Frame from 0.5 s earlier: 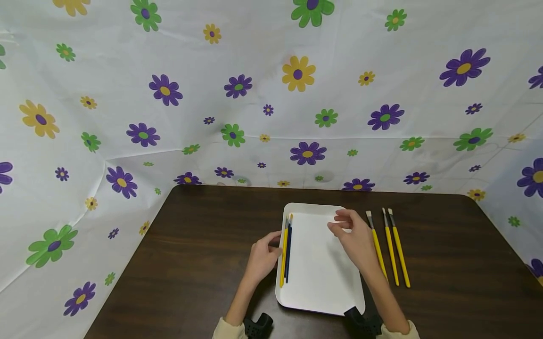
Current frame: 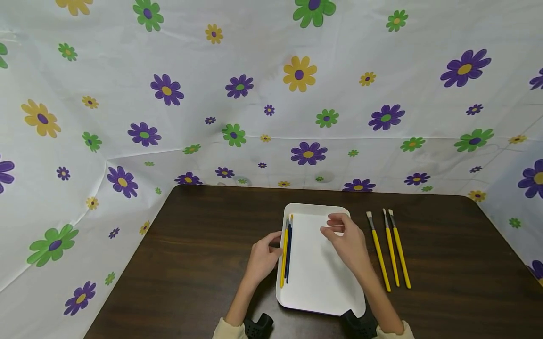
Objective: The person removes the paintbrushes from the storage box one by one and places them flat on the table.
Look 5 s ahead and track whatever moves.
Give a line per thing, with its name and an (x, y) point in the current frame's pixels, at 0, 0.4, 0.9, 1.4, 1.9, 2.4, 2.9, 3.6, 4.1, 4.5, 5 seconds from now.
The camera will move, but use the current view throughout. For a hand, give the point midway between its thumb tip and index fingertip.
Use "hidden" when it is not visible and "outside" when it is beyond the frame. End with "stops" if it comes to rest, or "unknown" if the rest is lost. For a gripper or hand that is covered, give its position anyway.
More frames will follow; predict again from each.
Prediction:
right hand: (330, 224) (323, 228) (312, 237) (302, 243) (295, 250) (290, 256) (289, 255) (289, 257) (290, 257) (292, 256) (299, 250)

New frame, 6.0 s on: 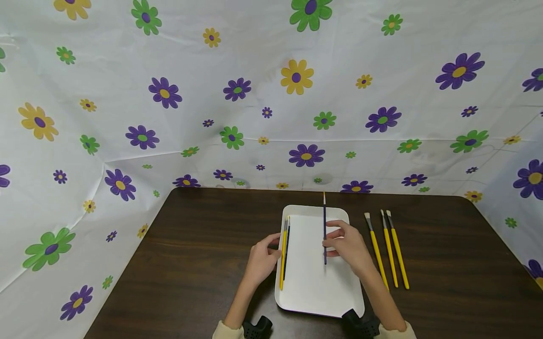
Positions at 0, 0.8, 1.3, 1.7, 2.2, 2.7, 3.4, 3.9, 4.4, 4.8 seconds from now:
dark blue paintbrush: (325, 229) (359, 224) (364, 236) (365, 244) (366, 245) (359, 243) stops
right hand: (329, 235) (364, 233) (370, 240) (372, 247) (372, 253) (369, 239) (329, 238) (306, 246) (297, 253) (294, 256)

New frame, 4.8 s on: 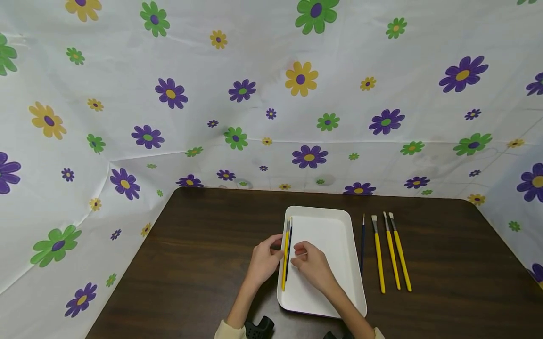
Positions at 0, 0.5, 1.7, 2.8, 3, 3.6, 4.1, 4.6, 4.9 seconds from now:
thin yellow paintbrush: (286, 254) (286, 254) (285, 254) (298, 242) (307, 236) (332, 227) (349, 228) (358, 225) (366, 227)
right hand: (297, 256) (292, 260) (286, 264) (301, 251) (311, 243) (339, 237) (356, 236) (366, 235) (374, 235)

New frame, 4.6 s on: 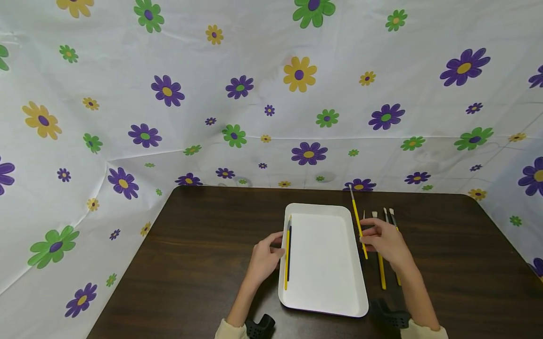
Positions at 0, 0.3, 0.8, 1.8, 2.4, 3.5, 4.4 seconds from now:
thin yellow paintbrush: (358, 222) (367, 223) (384, 225) (386, 235) (385, 239) (384, 239) (377, 235)
right hand: (366, 232) (374, 232) (393, 234) (398, 242) (396, 247) (396, 249) (392, 237)

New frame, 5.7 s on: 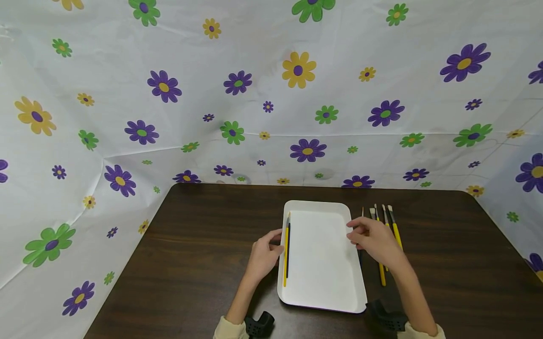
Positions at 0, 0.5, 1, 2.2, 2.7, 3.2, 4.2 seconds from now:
right hand: (352, 233) (339, 240) (324, 246) (298, 252) (289, 256) stops

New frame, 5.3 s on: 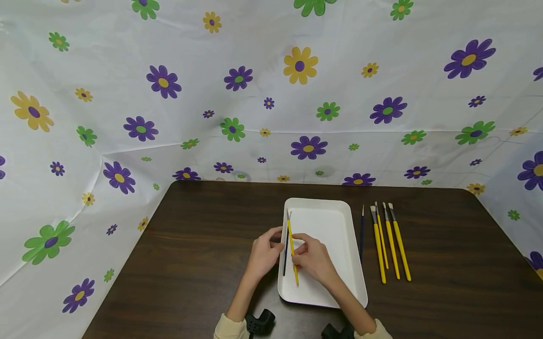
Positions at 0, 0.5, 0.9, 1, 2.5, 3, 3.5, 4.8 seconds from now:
thin yellow paintbrush: (293, 248) (308, 232) (317, 227) (317, 227) (353, 218) (367, 217) (379, 223) (385, 232)
right hand: (297, 250) (312, 238) (321, 233) (322, 232) (358, 224) (374, 224) (386, 227) (395, 237)

